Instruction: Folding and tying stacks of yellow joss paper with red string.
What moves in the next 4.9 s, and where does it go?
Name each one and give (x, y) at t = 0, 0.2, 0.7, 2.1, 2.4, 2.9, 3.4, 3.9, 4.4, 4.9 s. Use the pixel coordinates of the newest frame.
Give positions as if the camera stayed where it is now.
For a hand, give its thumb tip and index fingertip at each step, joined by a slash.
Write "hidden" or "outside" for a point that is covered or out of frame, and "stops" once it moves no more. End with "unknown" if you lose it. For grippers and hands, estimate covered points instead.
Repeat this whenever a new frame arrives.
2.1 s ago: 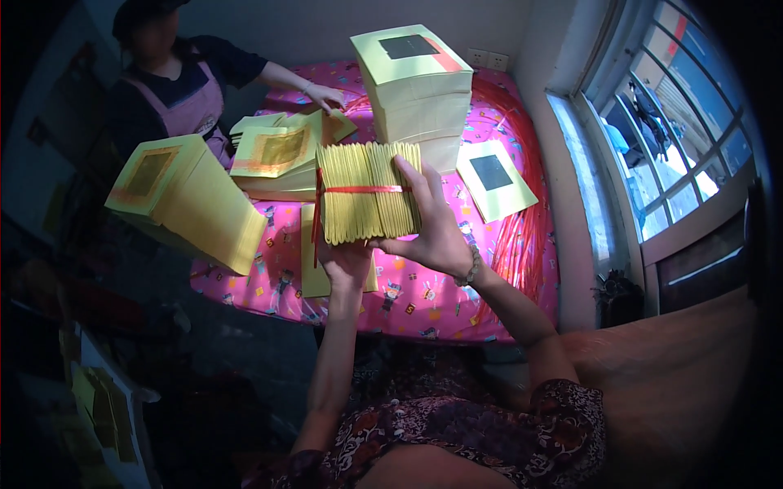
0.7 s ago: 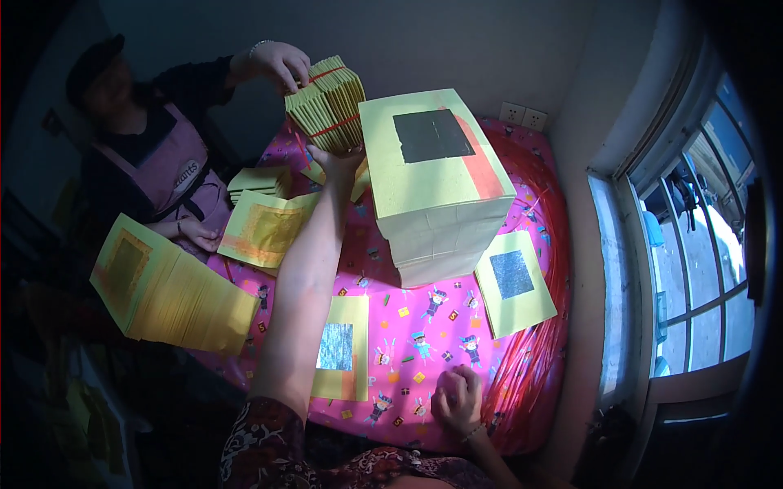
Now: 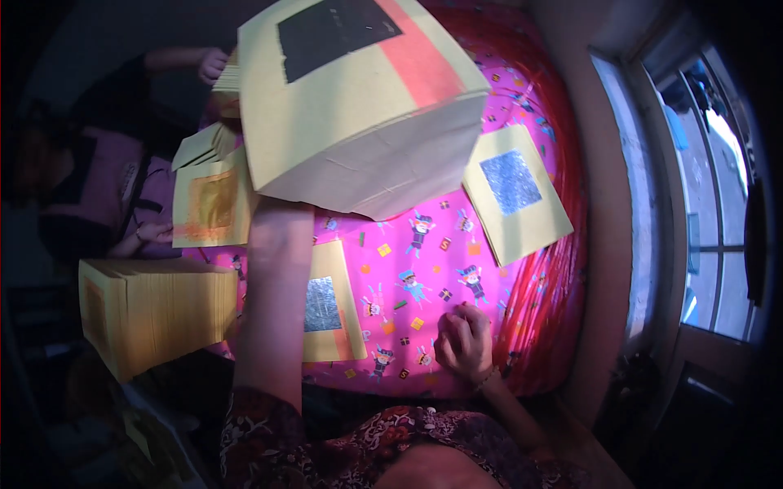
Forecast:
yellow joss paper bundle tied with red string: (229, 86) (251, 88) hidden hidden hidden hidden hidden hidden hidden hidden
thin batch of yellow joss paper with silver foil: (323, 303) (323, 303) (323, 303) (319, 300) (319, 301) (322, 297) (314, 316) (314, 318) (315, 316) (312, 322)
left hand: (247, 111)/(266, 90) (258, 108)/(274, 88) (264, 117)/(276, 103) (316, 325)/(283, 304) (337, 346)/(288, 312) (335, 348)/(293, 316) (335, 354)/(321, 330) (330, 349)/(325, 341) (330, 348)/(324, 340) (320, 339)/(317, 334)
right hand: (447, 335)/(453, 316) (448, 334)/(455, 315) (451, 327)/(453, 308) (366, 295)/(367, 293) (347, 248)/(341, 227) (327, 234)/(324, 217) (353, 318)/(346, 296) (364, 344)/(363, 331) (363, 338)/(365, 326) (360, 347)/(351, 316)

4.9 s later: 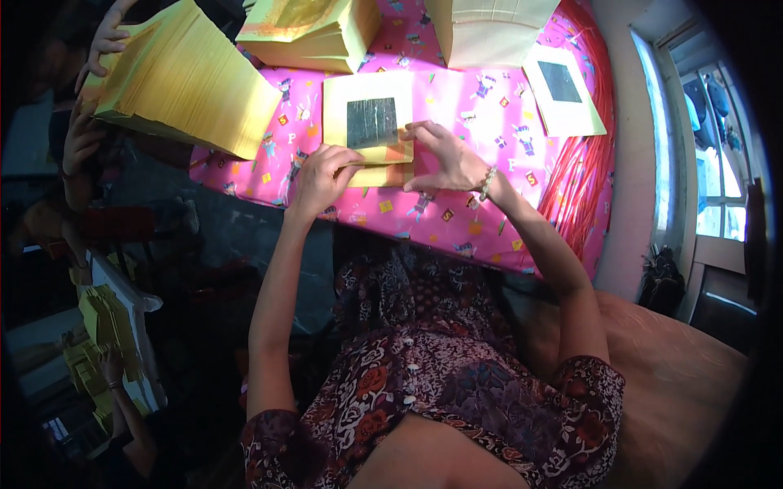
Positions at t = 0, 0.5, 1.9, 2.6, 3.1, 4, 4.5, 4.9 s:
thin batch of yellow joss paper with silver foil: (371, 123) (368, 120) (356, 84) (386, 164) (380, 149) stops
left hand: (359, 166)/(357, 159) (333, 156)/(334, 134) (329, 95)/(318, 78) (359, 193)/(356, 181) (356, 172)/(338, 153) (355, 170)/(346, 152) (358, 168)/(352, 152) (373, 165)/(363, 155)
right hand: (408, 174)/(409, 136) (415, 154)/(410, 143) (404, 85)/(411, 81) (440, 181)/(424, 171) (422, 158)/(432, 157) (417, 155)/(432, 152) (419, 157)/(433, 152) (417, 157)/(422, 156)

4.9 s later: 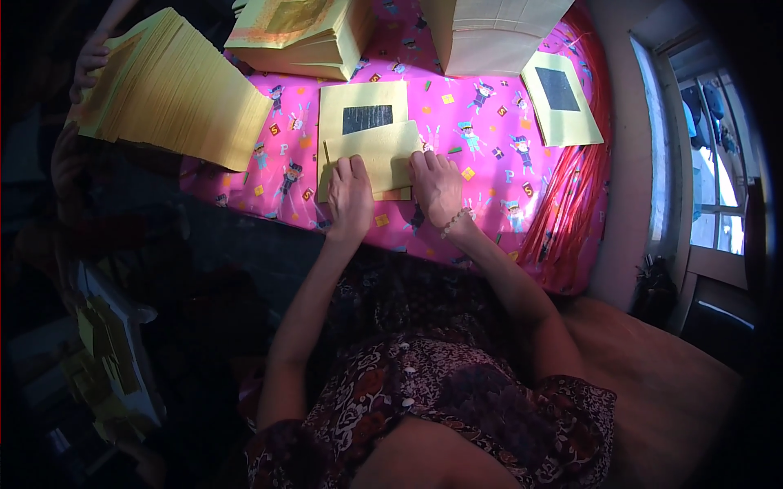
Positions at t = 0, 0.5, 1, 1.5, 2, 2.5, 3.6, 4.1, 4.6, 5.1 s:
thin batch of yellow joss paper with silver foil: (373, 158) (376, 151) (376, 152) (375, 158) (376, 156) (409, 144) (494, 161) (501, 165) stops
thin batch of yellow joss paper with silver foil: (365, 110) (365, 110) (365, 110) (365, 110) (365, 110) (365, 110) (365, 110) (365, 133) stops
left hand: (367, 175)/(358, 166) (380, 180)/(357, 157) (381, 177)/(357, 152) (365, 176)/(349, 151) (353, 191)/(355, 173) (366, 159)/(373, 141) (455, 200)/(470, 178) (367, 199)/(367, 172) (367, 191)/(362, 183) (368, 188)/(360, 184)
right hand: (413, 167)/(417, 166) (397, 186)/(401, 181) (397, 179)/(402, 175) (398, 180)/(400, 169) (397, 184)/(392, 173) (439, 152)/(428, 143) (503, 196)/(500, 179) (409, 197)/(406, 175) (403, 189)/(408, 179) (402, 184)/(411, 179)

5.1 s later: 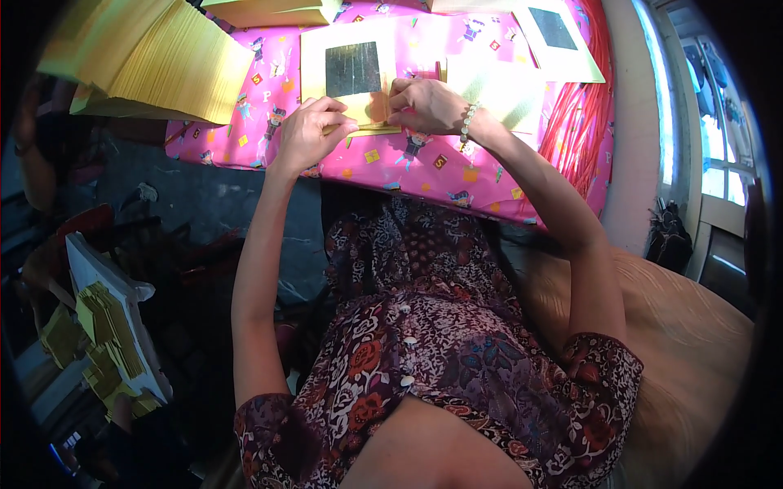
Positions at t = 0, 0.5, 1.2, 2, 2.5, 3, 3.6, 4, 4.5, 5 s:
thin batch of yellow joss paper with silver foil: (351, 72) (351, 72) (347, 69) (353, 100) (352, 83) (350, 82) (351, 85) (349, 93) stops
left hand: (356, 127)/(347, 124) (356, 127)/(346, 124) (339, 130)/(338, 107) (327, 126)/(319, 122) (327, 122)/(314, 124) (326, 121)/(304, 105) (328, 119)/(322, 113) (335, 114)/(324, 113) (361, 125)/(337, 113) (362, 123)/(337, 111)
right hand: (392, 121)/(402, 116) (393, 121)/(401, 116) (394, 113)/(392, 104) (402, 123)/(413, 115) (396, 109)/(411, 104) (398, 112)/(412, 102) (397, 110)/(411, 99) (397, 109)/(401, 101) (394, 120)/(391, 110) (388, 126)/(385, 117)

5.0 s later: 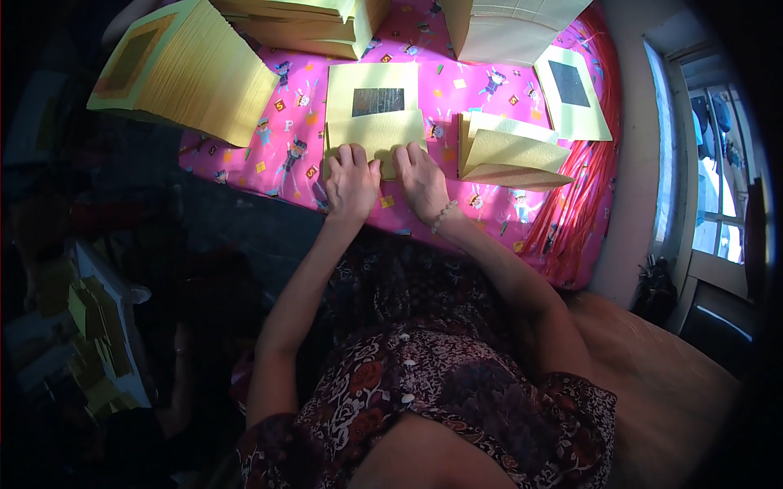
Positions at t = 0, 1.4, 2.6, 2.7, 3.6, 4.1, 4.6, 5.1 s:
thin batch of yellow joss paper with silver foil: (376, 141) (375, 142) (499, 146) (497, 146) (501, 150) stops
left hand: (378, 163)/(356, 148) (345, 175)/(348, 155) (474, 140)/(473, 119) (473, 139)/(471, 119) (473, 143)/(453, 114) (474, 144)/(459, 110) (471, 145)/(473, 138) (470, 148)/(471, 135)
right hand: (403, 170)/(402, 160) (393, 166)/(386, 156) (541, 128)/(527, 125) (541, 129)/(527, 126) (532, 145)/(541, 132) (527, 144)/(539, 129) (528, 143)/(541, 127) (534, 143)/(534, 134)

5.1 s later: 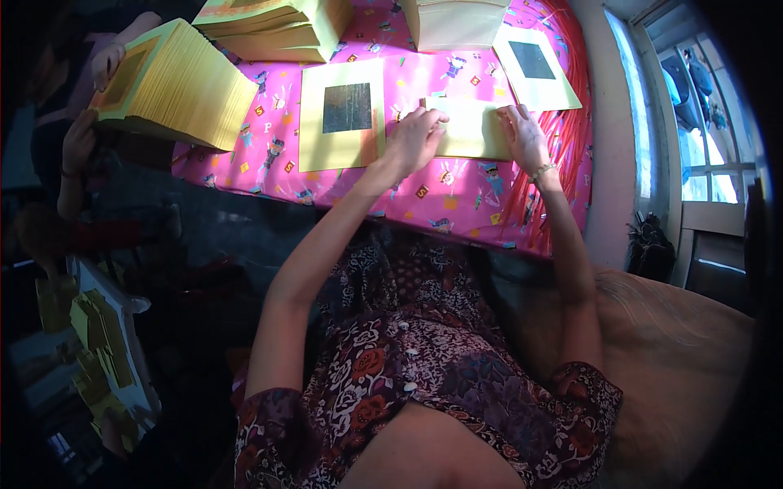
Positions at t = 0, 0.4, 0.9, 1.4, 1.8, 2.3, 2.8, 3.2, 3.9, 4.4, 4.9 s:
thin batch of yellow joss paper with silver foil: (345, 110) (345, 110) (343, 107) (345, 165) (338, 158) (341, 155) (342, 155) (342, 155) (341, 154) (342, 154) (341, 145)
left hand: (438, 131)/(438, 119) (340, 169)/(335, 141) (335, 160)/(332, 150) (312, 200)/(320, 180) (316, 189)/(311, 182) (317, 176)/(296, 162) (319, 176)/(301, 162) (318, 176)/(299, 160) (321, 174)/(305, 161) (326, 174)/(324, 168) (346, 176)/(333, 167)
right hand: (503, 120)/(502, 112) (457, 124)/(455, 109) (380, 160)/(375, 144) (389, 201)/(387, 187) (381, 173)/(396, 170) (380, 163)/(398, 165) (380, 164)/(398, 165) (380, 164)/(395, 163) (378, 162)/(395, 165) (378, 159)/(391, 156) (366, 175)/(366, 168)

